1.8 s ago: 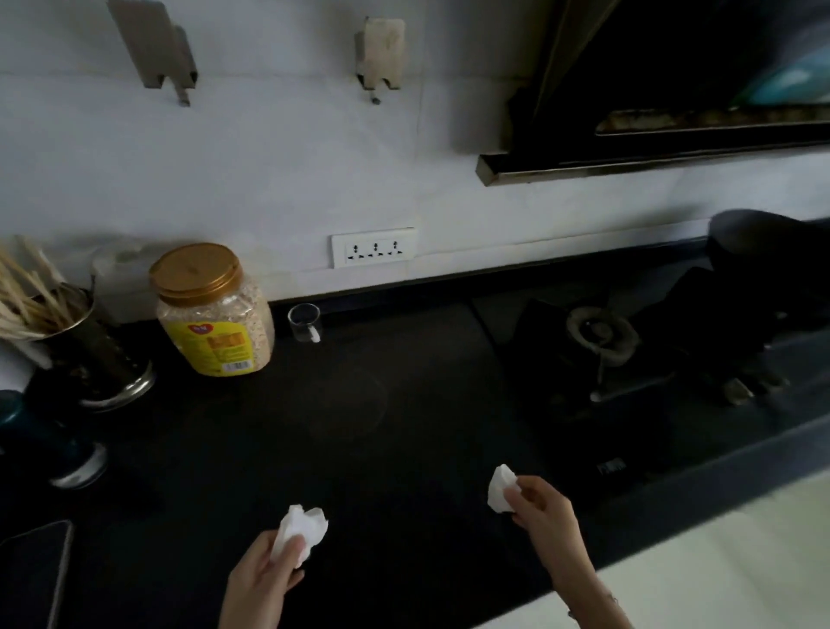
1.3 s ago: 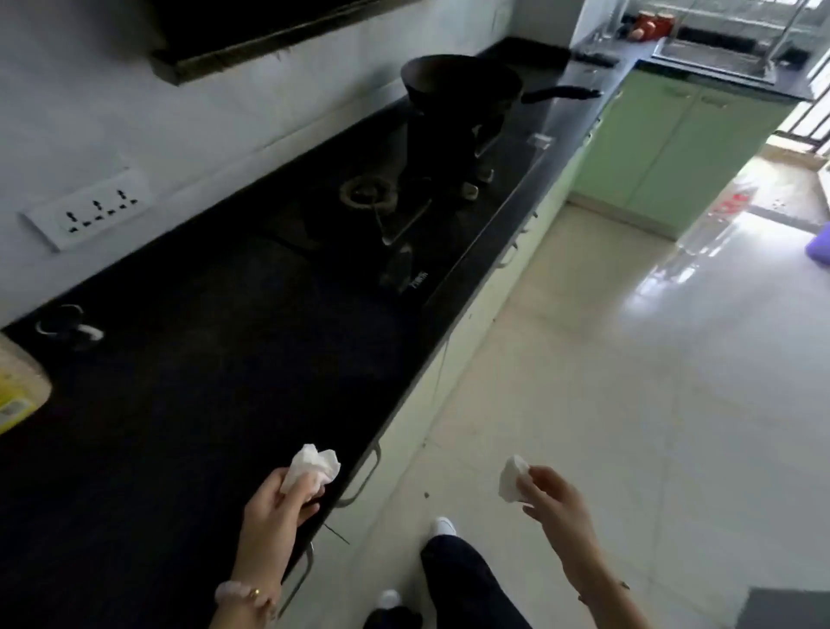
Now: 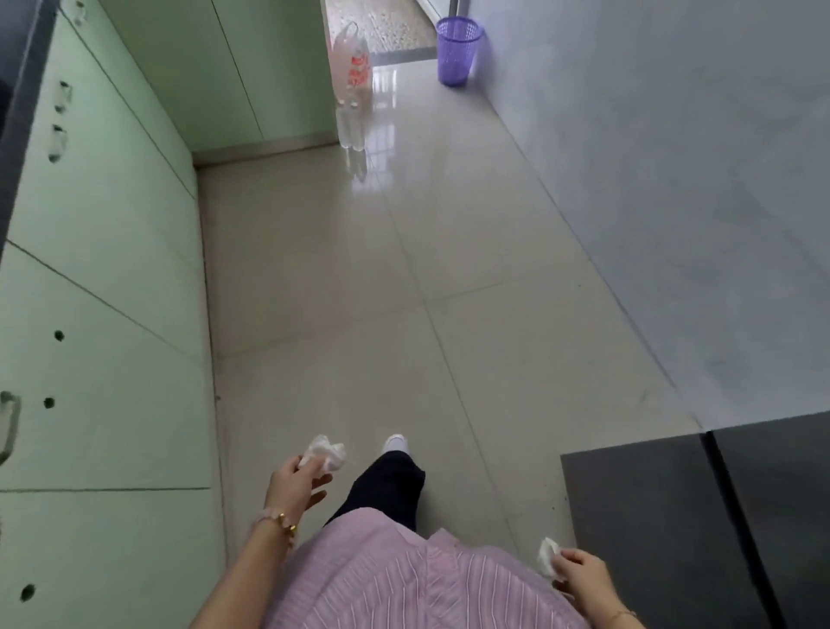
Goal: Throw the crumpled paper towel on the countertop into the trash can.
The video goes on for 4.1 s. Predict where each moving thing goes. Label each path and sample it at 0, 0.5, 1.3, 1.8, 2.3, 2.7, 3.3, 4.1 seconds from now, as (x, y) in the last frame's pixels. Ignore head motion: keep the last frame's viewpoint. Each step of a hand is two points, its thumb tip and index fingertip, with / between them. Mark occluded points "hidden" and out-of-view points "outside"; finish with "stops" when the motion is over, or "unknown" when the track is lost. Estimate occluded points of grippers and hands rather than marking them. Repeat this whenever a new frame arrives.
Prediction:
crumpled white paper towel: (326, 454) (367, 259) (375, 83) (411, 4) outside outside outside hidden
crumpled white paper towel: (550, 558) (512, 320) (498, 119) (501, 46) outside outside outside hidden
left hand: (323, 457)/(328, 460) (371, 261)/(370, 262) (373, 88)/(377, 86) (408, 4)/(411, 5) outside outside outside outside
right hand: (547, 559)/(547, 565) (514, 316)/(513, 319) (500, 115)/(498, 123) (502, 47)/(500, 46) outside outside outside outside

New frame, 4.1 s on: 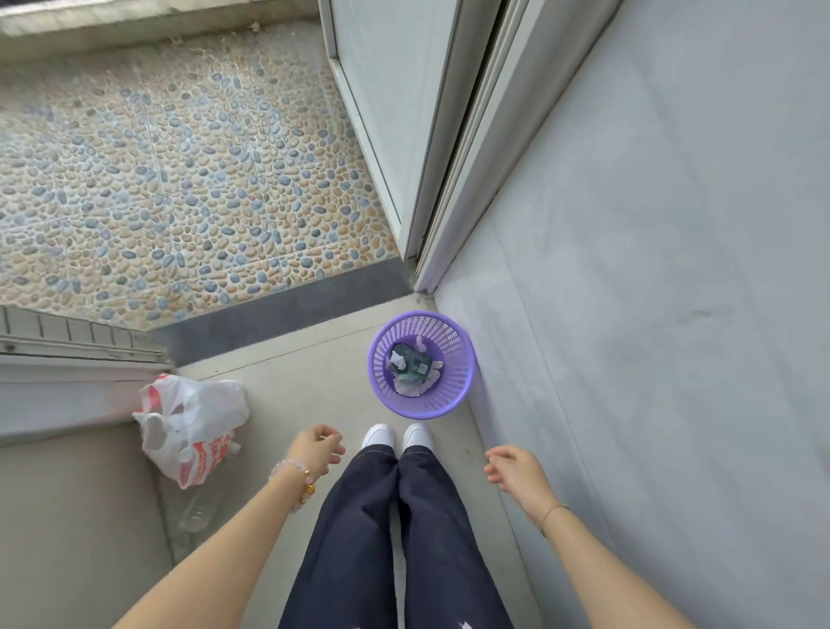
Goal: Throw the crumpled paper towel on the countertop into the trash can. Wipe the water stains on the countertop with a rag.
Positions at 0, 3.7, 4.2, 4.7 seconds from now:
right hand: (495, 460)/(485, 459) outside outside unknown

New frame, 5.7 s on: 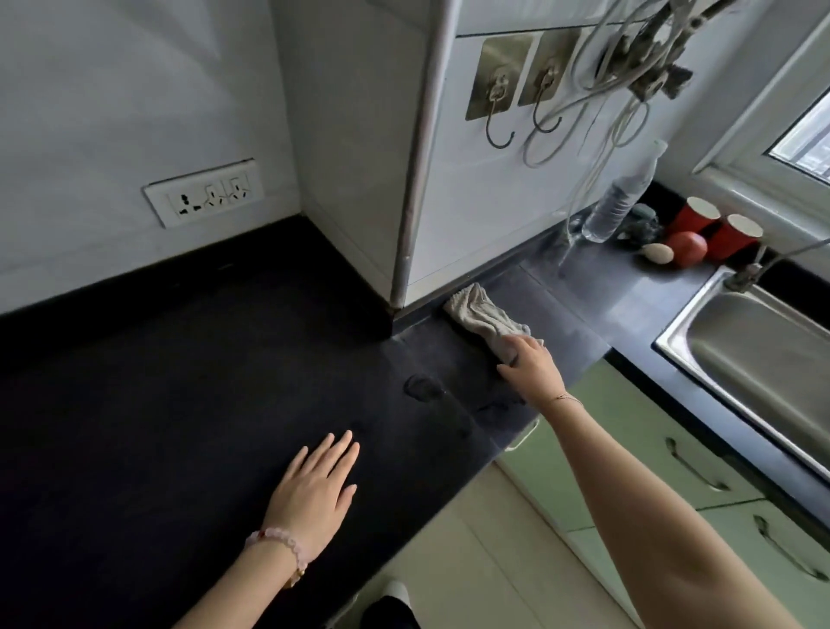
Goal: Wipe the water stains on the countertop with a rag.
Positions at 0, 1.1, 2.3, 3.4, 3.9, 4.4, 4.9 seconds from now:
grey cloth rag: (493, 324) (482, 368) (442, 375) (443, 365) (391, 431) (336, 417) (462, 347)
left hand: (354, 487)/(355, 463) (353, 468)/(357, 432) (344, 482)/(327, 419) (302, 501)/(264, 433) stops
right hand: (504, 370)/(504, 343) (469, 379)/(480, 349) (440, 390)/(431, 366) (441, 372)/(436, 350) (410, 451)/(390, 429) (347, 439)/(330, 414) (467, 359)/(456, 342)

